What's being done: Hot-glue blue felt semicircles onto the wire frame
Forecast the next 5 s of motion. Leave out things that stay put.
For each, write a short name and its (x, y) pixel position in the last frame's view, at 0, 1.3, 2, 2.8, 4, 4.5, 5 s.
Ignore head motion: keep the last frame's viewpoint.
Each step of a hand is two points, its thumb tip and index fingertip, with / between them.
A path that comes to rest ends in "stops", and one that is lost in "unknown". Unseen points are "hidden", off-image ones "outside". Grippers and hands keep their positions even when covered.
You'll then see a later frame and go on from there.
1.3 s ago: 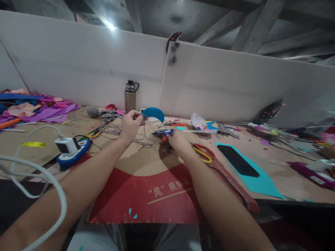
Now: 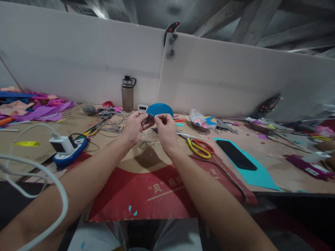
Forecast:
blue felt crescent piece with gray cord: (160, 109) (161, 113) (149, 108) (148, 109) (133, 103) (126, 100) (130, 102)
blue hot glue gun: (157, 130) (157, 130) (157, 130) (157, 130) hidden hidden (167, 124)
left hand: (148, 114)/(146, 115) (150, 115)/(150, 116) (156, 121)/(154, 120) (157, 123)/(156, 123) (141, 112)/(139, 115) (134, 109)/(133, 110) (137, 111)/(137, 112)
right hand: (157, 117)/(157, 117) (156, 118)/(157, 121) (157, 119)/(155, 119) (161, 119)/(158, 120) (154, 125)/(153, 128) unknown

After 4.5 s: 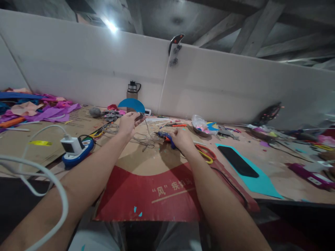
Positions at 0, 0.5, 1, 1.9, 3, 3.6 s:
blue felt crescent piece with gray cord: (133, 105) (136, 107) (139, 109) (141, 109) (138, 107) (139, 107)
blue hot glue gun: hidden (171, 128) (173, 116) (166, 120) stops
left hand: (140, 113)/(139, 114) (143, 115)/(142, 116) (145, 118)/(144, 120) (149, 120)/(147, 123) (145, 117)/(143, 119) (146, 116)/(144, 119)

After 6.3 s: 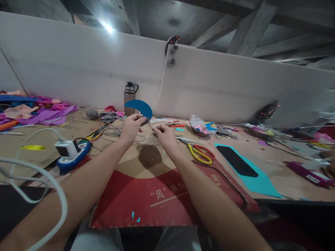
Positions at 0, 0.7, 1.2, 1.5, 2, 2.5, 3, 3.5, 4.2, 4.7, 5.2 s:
blue felt crescent piece with gray cord: (140, 107) (146, 107) (147, 109) (148, 108) (152, 113) (165, 118) (164, 118) (162, 118) (149, 111) (152, 111) (149, 112)
blue hot glue gun: hidden hidden (161, 135) (161, 135) (161, 135) (161, 135) (161, 135) (161, 135) (161, 135) (163, 137) (180, 117)
left hand: (146, 117)/(146, 118) (151, 119)/(150, 121) (152, 120)/(149, 121) (153, 121)/(151, 121) (154, 122)/(153, 123) (159, 125)/(158, 125) (158, 123)/(157, 123) (155, 121)/(154, 123) (137, 116)/(139, 117) (141, 114)/(141, 115) (138, 116)/(139, 117)
right hand: (154, 127)/(154, 130) (156, 123)/(156, 124) (159, 122)/(158, 124) (159, 122)/(157, 122) (158, 123)/(157, 124) (160, 123)/(157, 124) (159, 123)/(158, 124) (159, 123)/(157, 124) (165, 126)/(165, 129) (165, 142)/(170, 141) (175, 125)/(179, 121)

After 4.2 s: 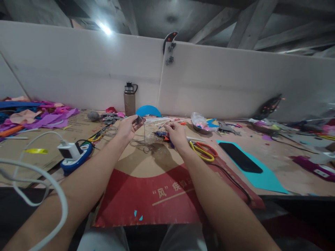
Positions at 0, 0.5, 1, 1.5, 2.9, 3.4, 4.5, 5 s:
blue hot glue gun: (163, 135) (163, 136) (179, 115) (164, 115) (159, 119) stops
left hand: (137, 116)/(138, 117) (140, 114)/(140, 115) (138, 116)/(138, 117) (140, 117)/(140, 117) (142, 116)/(141, 116) (141, 116)/(141, 116) (142, 116)/(142, 116) (144, 118)/(144, 118)
right hand: (165, 125)/(166, 128) (166, 141)/(170, 140) (174, 123)/(179, 120) (165, 124)/(164, 117) (162, 128)/(161, 119) stops

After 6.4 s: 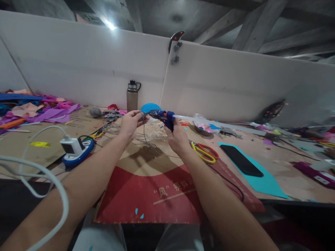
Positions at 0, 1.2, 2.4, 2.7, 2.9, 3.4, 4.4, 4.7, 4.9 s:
blue felt crescent piece with gray cord: (150, 108) (159, 115) (165, 114) (165, 114) (165, 114) (167, 115) (153, 112) stops
blue hot glue gun: (166, 117) hidden (162, 134) stops
left hand: (144, 112)/(144, 112) (150, 120)/(151, 119) (155, 117)/(153, 120) (156, 117)/(154, 119) (156, 118)/(153, 119) (156, 118)/(155, 118) (163, 124)/(161, 126) (160, 123)/(158, 125) (161, 123)/(157, 124)
right hand: (166, 126)/(166, 117) (155, 121)/(158, 118) (163, 121)/(162, 122) (163, 120)/(162, 123) (162, 120)/(162, 122) (163, 122)/(163, 122) (164, 122)/(160, 123) stops

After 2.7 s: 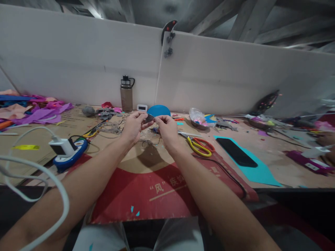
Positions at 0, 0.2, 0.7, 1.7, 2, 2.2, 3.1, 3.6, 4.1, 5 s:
blue felt crescent piece with gray cord: (159, 110) (159, 110) (161, 111) (146, 108) (145, 108) (145, 107) (132, 100) stops
blue hot glue gun: (156, 130) (156, 130) (156, 130) (156, 130) (156, 130) (156, 130) (162, 132) (172, 111) (163, 113) (162, 114)
left hand: (149, 114)/(147, 116) (149, 114)/(146, 115) (149, 115)/(148, 115) (157, 120)/(155, 123) (154, 119)/(152, 121) (154, 119)/(151, 121) (141, 111)/(137, 110) (140, 112)/(137, 112) stops
right hand: (157, 117)/(156, 119) (156, 117)/(156, 119) (156, 118)/(157, 119) (157, 118)/(154, 119) (156, 121)/(155, 121) (156, 120)/(155, 121) (163, 137)/(168, 138) (167, 121)/(168, 114) (159, 123)/(159, 114) (161, 124)/(160, 115)

